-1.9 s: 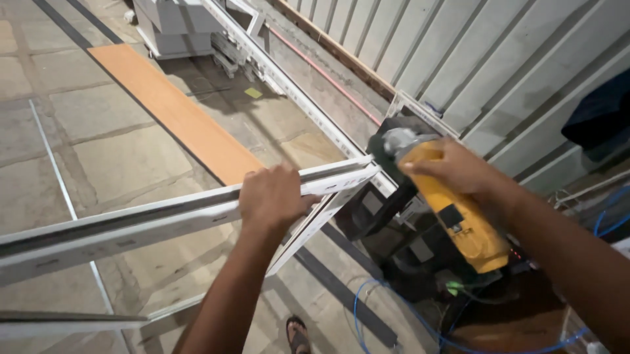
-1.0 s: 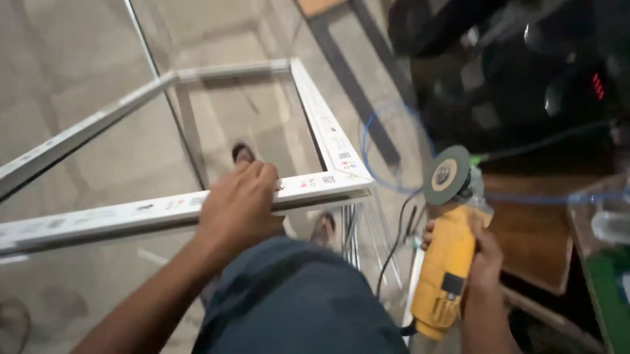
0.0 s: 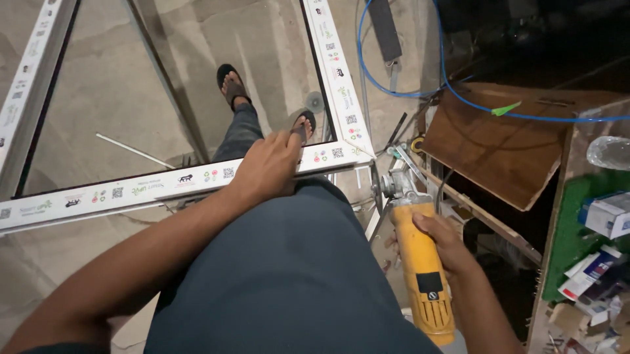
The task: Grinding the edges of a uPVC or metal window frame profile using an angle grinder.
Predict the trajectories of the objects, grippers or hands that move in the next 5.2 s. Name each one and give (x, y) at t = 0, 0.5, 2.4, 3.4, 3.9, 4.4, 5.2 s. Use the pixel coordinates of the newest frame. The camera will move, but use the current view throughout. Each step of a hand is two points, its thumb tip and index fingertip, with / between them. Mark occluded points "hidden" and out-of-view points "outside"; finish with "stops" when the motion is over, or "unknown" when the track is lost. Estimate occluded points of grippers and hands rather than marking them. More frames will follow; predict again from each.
yellow angle grinder: (417, 254) (417, 254) hidden outside outside outside hidden

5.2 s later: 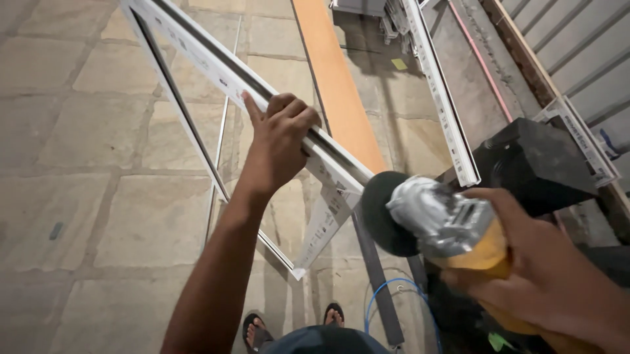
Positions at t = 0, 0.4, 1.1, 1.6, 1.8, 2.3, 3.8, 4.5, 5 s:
white uPVC window frame: (226, 74) (222, 73) (224, 75) (234, 80) (232, 88) (283, 91) (281, 113) (245, 163) (259, 165)
yellow angle grinder: (472, 248) (511, 225) (405, 259) (512, 233) (525, 279) (505, 314) (478, 335) (382, 336) (367, 332)
left hand: (305, 138)/(316, 128) (305, 137)/(316, 128) (302, 143)/(311, 133) (299, 151)/(313, 139) (271, 112)/(231, 82) (298, 62)/(289, 71) (295, 111)/(284, 93) (249, 133)/(237, 135) (265, 145)/(223, 113)
right hand: (448, 269)/(464, 199) (478, 237)/(509, 191) (389, 272)/(432, 221) (479, 254)/(495, 206) (496, 266)/(524, 249) (487, 310)/(523, 280) (458, 311)/(454, 306) (376, 309)/(360, 314) (356, 306)/(345, 311)

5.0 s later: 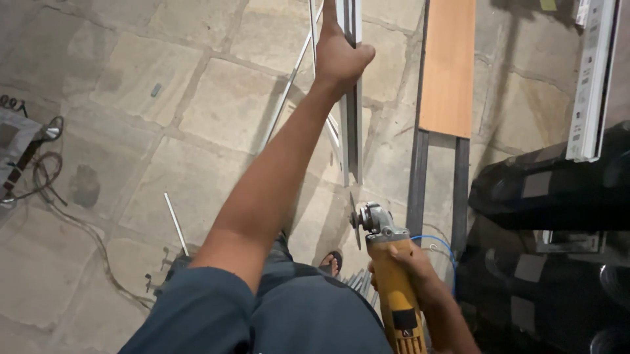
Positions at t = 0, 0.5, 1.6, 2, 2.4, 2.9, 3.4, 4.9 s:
yellow angle grinder: (392, 275) (394, 270) (401, 266) (400, 271) (399, 267) (400, 268) (402, 259) (401, 260)
right hand: (392, 249)/(378, 248) (392, 243)/(377, 246) (398, 237)/(385, 239) (396, 243)/(381, 244) (396, 237)/(385, 235) (398, 238)/(387, 238) (403, 228)/(389, 231) (395, 228)/(387, 227)

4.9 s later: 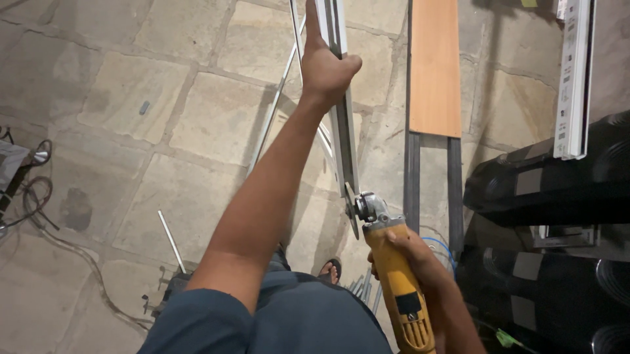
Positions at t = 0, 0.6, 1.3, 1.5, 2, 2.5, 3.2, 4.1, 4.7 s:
yellow angle grinder: (394, 267) (396, 267) (396, 267) (397, 267) (400, 267) (402, 264) (403, 262) (407, 262) (403, 279)
right hand: (387, 237)/(379, 234) (393, 236)/(382, 235) (392, 236)/(379, 237) (394, 235)/(382, 235) (398, 235)/(383, 240) (402, 232)/(384, 235) (401, 231)/(385, 234) (403, 231)/(387, 234) (405, 249)/(385, 256)

